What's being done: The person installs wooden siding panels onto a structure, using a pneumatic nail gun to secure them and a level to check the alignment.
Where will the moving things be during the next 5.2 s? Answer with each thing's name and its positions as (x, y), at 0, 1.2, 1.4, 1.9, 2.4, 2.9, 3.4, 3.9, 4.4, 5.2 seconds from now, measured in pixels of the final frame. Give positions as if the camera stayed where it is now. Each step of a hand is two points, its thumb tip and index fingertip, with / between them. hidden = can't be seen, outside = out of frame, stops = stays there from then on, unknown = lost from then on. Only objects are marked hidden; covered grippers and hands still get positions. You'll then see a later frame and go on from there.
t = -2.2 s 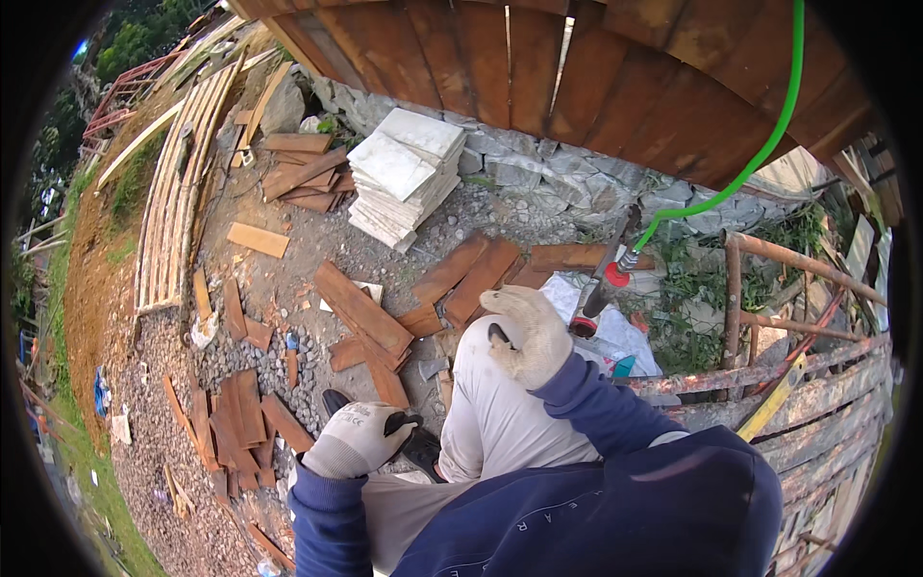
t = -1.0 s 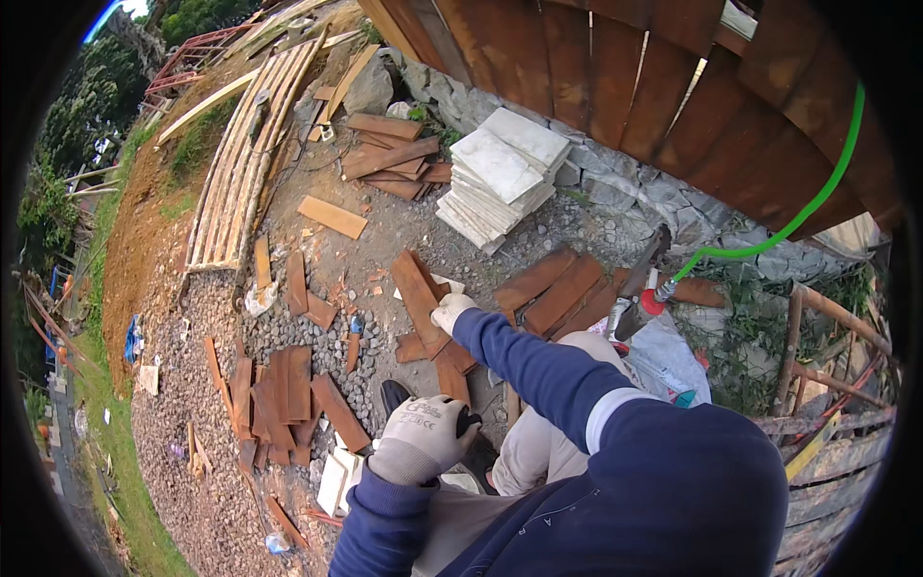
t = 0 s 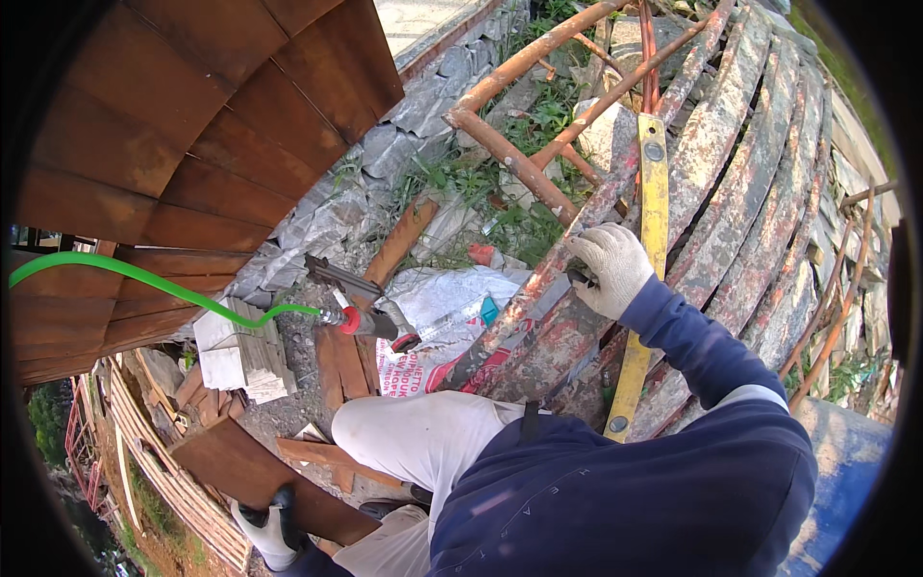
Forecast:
brown wooden siding panel: (267, 483) (281, 410) (275, 400) (176, 79) (191, 17) outside outside (460, 10) outside (387, 6)
left hand: (272, 486)/(249, 472) (288, 444)/(288, 425) (288, 442)/(282, 417) (172, 111)/(153, 105) (188, 19)/(169, 37) outside/(187, 26) (316, 26)/(304, 30) outside outside outside
right hand: (575, 286)/(566, 249) (548, 297)/(547, 252) (550, 300)/(550, 254) (542, 303)/(541, 269) (536, 296)/(529, 277) (624, 267)/(616, 248) (647, 178)/(645, 135) (472, 49)/(462, 36) (473, 11)/(464, 4) (400, 26)/(388, 21)

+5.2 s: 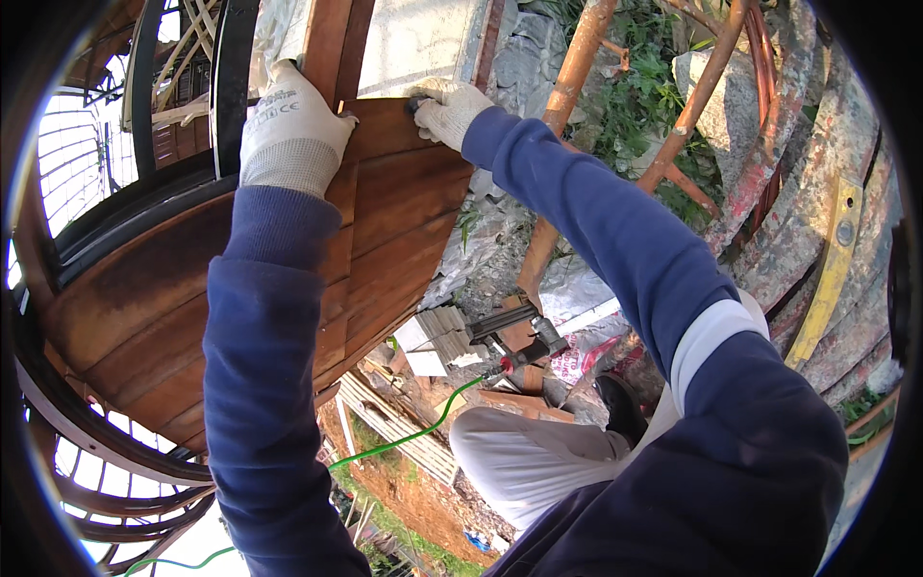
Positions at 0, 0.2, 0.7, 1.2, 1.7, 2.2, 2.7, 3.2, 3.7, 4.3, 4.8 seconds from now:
brown wooden siding panel: (387, 133) (384, 132) (385, 126) (392, 129) (398, 115) (427, 119) (431, 111) (429, 111) (429, 112) (426, 115) (404, 126)
yellow spirit level: (832, 274) (832, 274) (832, 274) (832, 274) (832, 274) (832, 274) (827, 270) hidden outside (475, 33) (493, 101)
left hand: (341, 114)/(280, 72) (343, 111)/(266, 49) (335, 100)/(271, 40) (341, 111)/(276, 53) (489, 160)/(475, 101) (431, 191)/(429, 146) (436, 178)/(434, 138) (440, 177)/(434, 137) (440, 188)/(429, 142) (429, 193)/(427, 151) (429, 200)/(428, 162)
right hand: (419, 108)/(403, 102) (414, 108)/(400, 102) (412, 111)/(400, 100) (413, 151)/(428, 97) (440, 86)/(436, 90) (563, 128)/(545, 79) (795, 335)/(835, 310) unknown

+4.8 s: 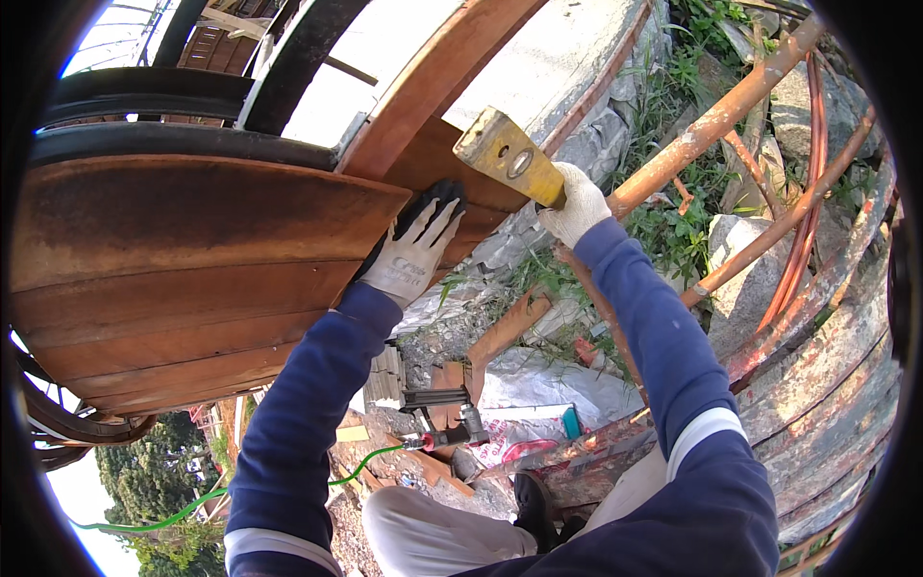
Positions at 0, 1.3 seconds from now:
brown wooden siding panel: (450, 163) (471, 162)
yellow spirit level: (545, 182) (539, 154)
right hand: (545, 201)/(550, 166) (542, 181)/(548, 129)

